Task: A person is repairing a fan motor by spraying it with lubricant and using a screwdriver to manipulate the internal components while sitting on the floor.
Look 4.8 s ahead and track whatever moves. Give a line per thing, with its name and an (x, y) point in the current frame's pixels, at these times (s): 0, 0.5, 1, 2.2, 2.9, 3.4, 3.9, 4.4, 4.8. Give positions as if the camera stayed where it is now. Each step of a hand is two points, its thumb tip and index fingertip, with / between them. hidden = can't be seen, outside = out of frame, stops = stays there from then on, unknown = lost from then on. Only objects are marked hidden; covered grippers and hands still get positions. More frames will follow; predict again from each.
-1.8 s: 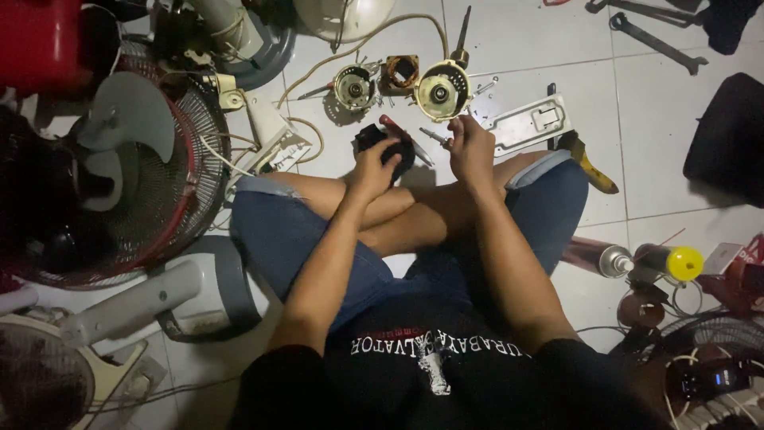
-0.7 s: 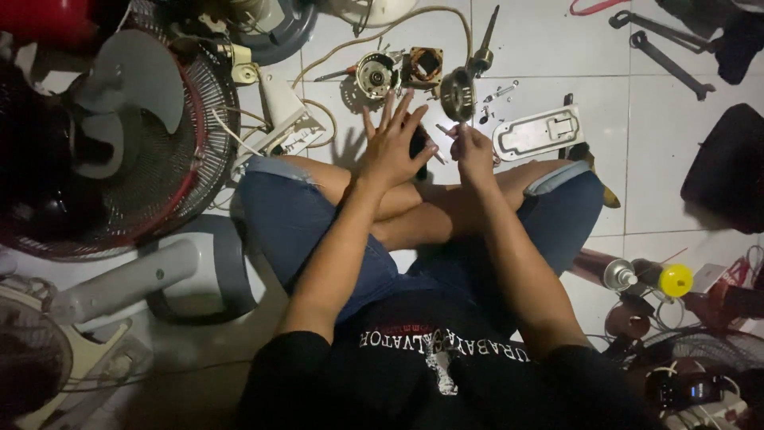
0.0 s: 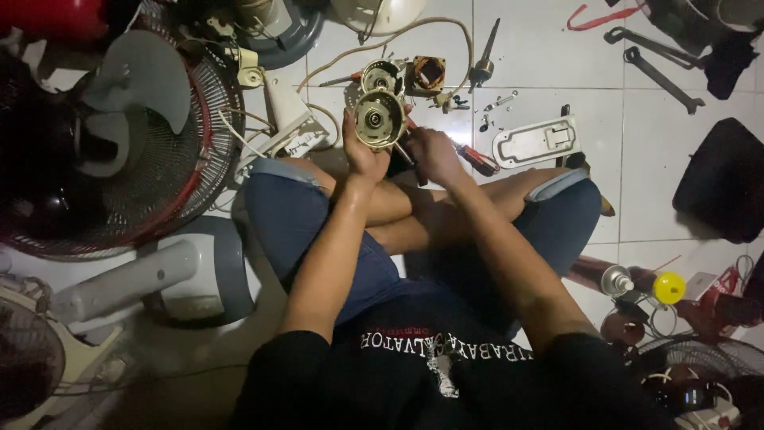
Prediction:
round metal motor end housing with rod: (378, 119) (381, 118) (395, 127) (398, 128) (392, 125) (400, 131) (392, 128) (385, 133) (393, 127)
black cloth rag: (407, 155) (424, 141) (407, 120) (427, 127) (454, 152) (432, 167) stops
screwdriver with red and white flag handle: (472, 155) (472, 155) (472, 155) (472, 155) (472, 155) (472, 155) (472, 155) (474, 143) (500, 111)
left hand: (342, 111)/(375, 95) (351, 106)/(381, 97) (375, 122)/(392, 113) (369, 112)/(395, 105) (355, 112)/(388, 98) (362, 110)/(396, 114) (357, 112)/(385, 102) (349, 121)/(376, 109) (357, 114)/(389, 102)
right hand: (411, 143)/(411, 135) (424, 145)/(435, 120) (400, 132)/(393, 112) (429, 139)/(432, 113) (461, 149)/(470, 129) (445, 147)/(445, 132) (432, 149)/(437, 143) (464, 161)/(474, 152) (495, 146)/(495, 140)

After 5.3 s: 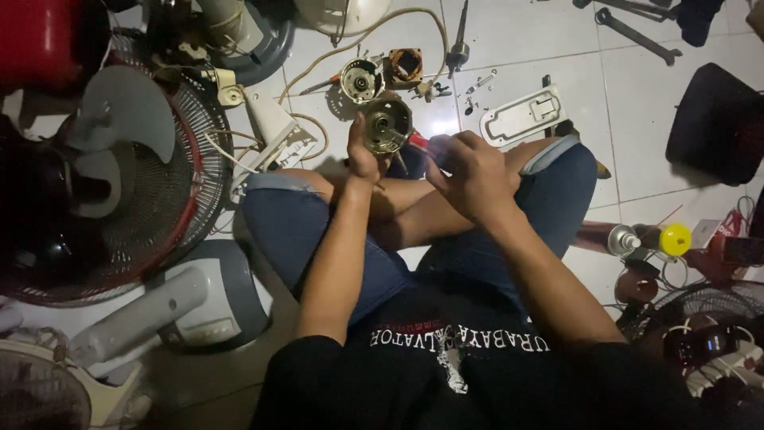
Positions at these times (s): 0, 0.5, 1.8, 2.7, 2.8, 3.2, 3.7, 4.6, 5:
screwdriver with red and white flag handle: (421, 142) (419, 143) (418, 151) (462, 120) (463, 122) (452, 131) (456, 126) (457, 124) (468, 127)
left hand: (350, 115)/(379, 108) (354, 117)/(381, 95) (333, 112)/(361, 95) (362, 117)/(389, 98) (360, 118)/(387, 99) (358, 117)/(383, 101) (360, 114)/(389, 100) (375, 112)/(386, 93) (360, 117)/(383, 97)
right hand: (426, 156)/(431, 146) (426, 155)/(432, 143) (413, 180)/(417, 152) (455, 120)/(460, 115) (453, 128)/(459, 121) (444, 155)/(448, 140) (444, 151)/(447, 141) (435, 153)/(440, 143) (447, 155)/(450, 143)

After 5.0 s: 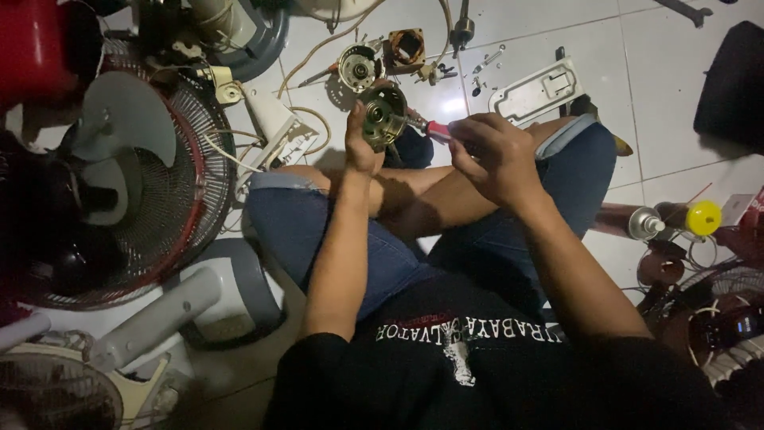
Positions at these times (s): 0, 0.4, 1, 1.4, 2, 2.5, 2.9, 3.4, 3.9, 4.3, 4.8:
round metal motor end housing with rod: (382, 116) (390, 118) (391, 119) (391, 114) (385, 120) (390, 118) (394, 120) (393, 122) (398, 119) (394, 120) (402, 122)
screwdriver with red and white flag handle: (438, 130) (424, 129) (429, 122) (401, 142) (384, 153) (383, 146) (394, 154) (417, 148) (432, 137) (434, 142) (451, 123)
left hand: (358, 104)/(382, 80) (362, 107)/(384, 87) (374, 104)/(396, 92) (387, 99)/(406, 84) (354, 108)/(371, 90) (375, 140)/(359, 118) (360, 102)/(381, 93) (360, 105)/(387, 93) (373, 107)/(390, 73) (378, 117)/(391, 93) (407, 127)/(410, 107)
right hand: (447, 143)/(450, 129) (431, 145)/(434, 130) (427, 128)/(442, 109) (400, 162)/(405, 143) (367, 207)/(365, 170) (361, 199)/(359, 170) (377, 205)/(370, 180) (427, 200)/(417, 179) (455, 168)/(446, 160) (448, 156)/(447, 137) (475, 120)/(466, 113)

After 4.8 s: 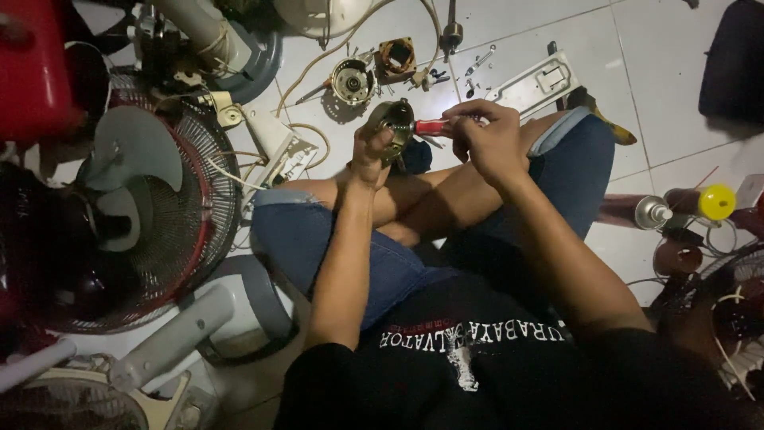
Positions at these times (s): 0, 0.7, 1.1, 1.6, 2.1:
round metal motor end housing with rod: (389, 129) (404, 140) (393, 137) (380, 125) (372, 133)
screwdriver with red and white flag handle: (433, 128) (429, 107) (424, 109) (408, 159) (387, 177)
left hand: (394, 134)/(396, 114) (384, 121)/(415, 116) (372, 117)/(392, 108) (359, 118)/(373, 107) (349, 140)/(361, 118)
right hand: (457, 122)/(448, 116) (418, 107)/(423, 93) (427, 90)/(433, 89) (415, 187)/(424, 163) (391, 229)/(391, 195)

